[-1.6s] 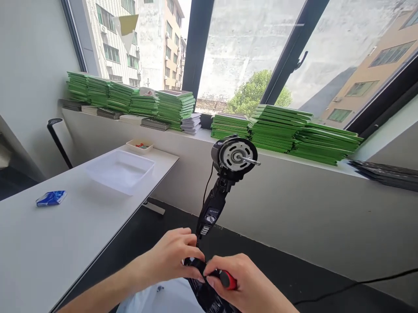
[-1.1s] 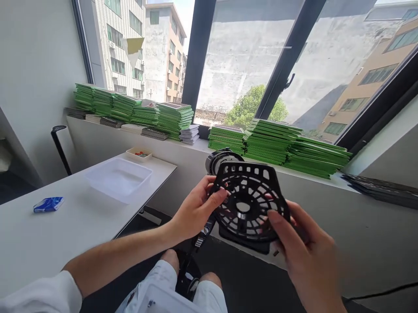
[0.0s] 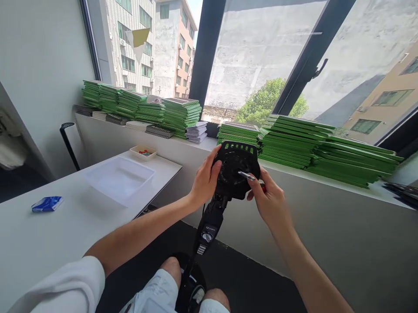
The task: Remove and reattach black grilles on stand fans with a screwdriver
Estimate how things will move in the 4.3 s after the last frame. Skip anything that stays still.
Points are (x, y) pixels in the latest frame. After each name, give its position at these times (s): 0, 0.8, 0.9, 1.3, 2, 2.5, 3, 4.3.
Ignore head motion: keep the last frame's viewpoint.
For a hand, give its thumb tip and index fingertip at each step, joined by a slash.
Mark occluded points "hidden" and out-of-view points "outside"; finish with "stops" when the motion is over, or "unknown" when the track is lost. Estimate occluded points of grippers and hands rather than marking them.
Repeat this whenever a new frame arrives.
black plastic motor grille: (236, 170) (238, 171) (239, 172) (240, 173) (239, 174) (240, 180) stops
red-handled screwdriver: (271, 224) (263, 211) (263, 211) (264, 213) (266, 216) (301, 245) outside outside
left hand: (222, 163)/(219, 145) (226, 168)/(223, 151) (226, 168)/(223, 151) (229, 168)/(226, 151) (226, 169)/(223, 151) (200, 192)/(195, 166) (169, 272)/(172, 278) (177, 287)/(177, 290)

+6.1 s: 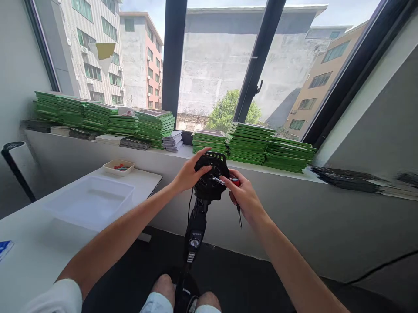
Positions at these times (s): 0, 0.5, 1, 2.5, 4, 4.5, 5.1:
red-handled screwdriver: (238, 202) (231, 195) (259, 198) (270, 188) (261, 193) (265, 193) (265, 189)
right hand: (220, 175)/(220, 171) (218, 174)/(220, 170) (268, 173)/(262, 193) (293, 170)/(275, 196) (259, 193)/(266, 190) (260, 196)/(270, 193) (259, 190)/(270, 189)

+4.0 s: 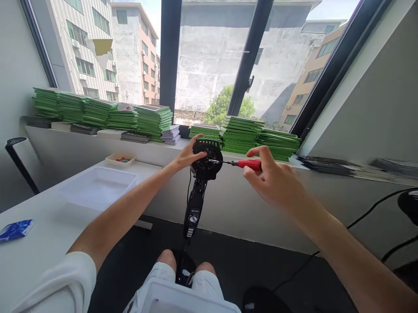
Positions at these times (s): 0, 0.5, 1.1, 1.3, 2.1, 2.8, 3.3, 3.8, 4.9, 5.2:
right hand: (242, 163)/(248, 162) (242, 164)/(252, 165) (242, 162)/(252, 163) (242, 161)/(250, 161) (243, 163)/(251, 162) (244, 157)/(255, 164) (245, 157)/(255, 163) (244, 160)/(251, 160) (246, 162)/(256, 166) (247, 160)/(258, 164)

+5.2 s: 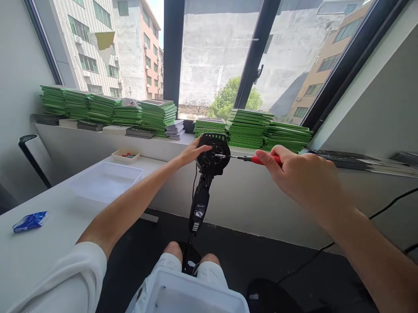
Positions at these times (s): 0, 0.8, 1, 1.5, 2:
red-handled screwdriver: (257, 159) (258, 160) (256, 164) (265, 167) (233, 295)
left hand: (211, 146)/(212, 141) (212, 146)/(212, 141) (213, 146)/(213, 141) (211, 146)/(212, 141) (186, 222)/(189, 220)
right hand: (257, 154)/(269, 159) (258, 161)/(264, 155) (251, 158)/(266, 162) (260, 163)/(273, 170) (229, 278)/(234, 288)

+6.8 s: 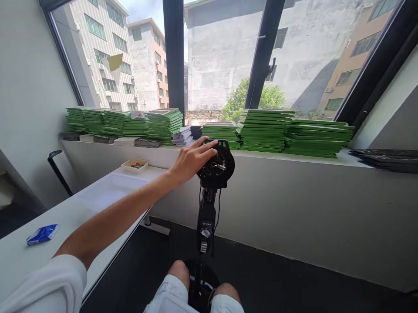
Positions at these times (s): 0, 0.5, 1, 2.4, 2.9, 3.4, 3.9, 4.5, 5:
red-handled screwdriver: hidden hidden (308, 188) (236, 148) (235, 146) (237, 144) (239, 146) stops
left hand: (213, 153)/(215, 153) (215, 154)/(217, 153) (214, 153)/(216, 152) (212, 154)/(217, 150) (210, 153)/(217, 150) (210, 154)/(216, 152) (205, 155)/(216, 152) (205, 156)/(216, 151) (204, 146)/(207, 139)

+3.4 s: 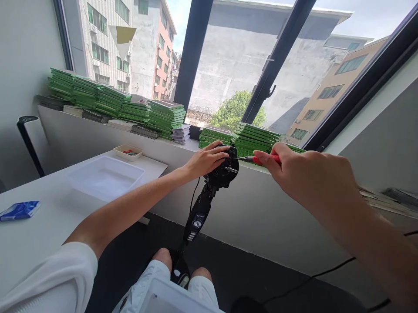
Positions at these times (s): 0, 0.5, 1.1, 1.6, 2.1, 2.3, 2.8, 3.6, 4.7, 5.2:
left hand: (223, 160)/(228, 159) (219, 159)/(228, 159) (218, 160)/(229, 158) (218, 151)/(222, 146) (221, 151)/(225, 145) (221, 151)/(225, 145) (221, 151)/(225, 145) (218, 157)/(224, 145) (225, 160)/(231, 145) (223, 151)/(222, 140)
right hand: (257, 155)/(273, 158) (256, 161)/(262, 153) (255, 160)/(264, 155) (260, 157)/(273, 161) unknown

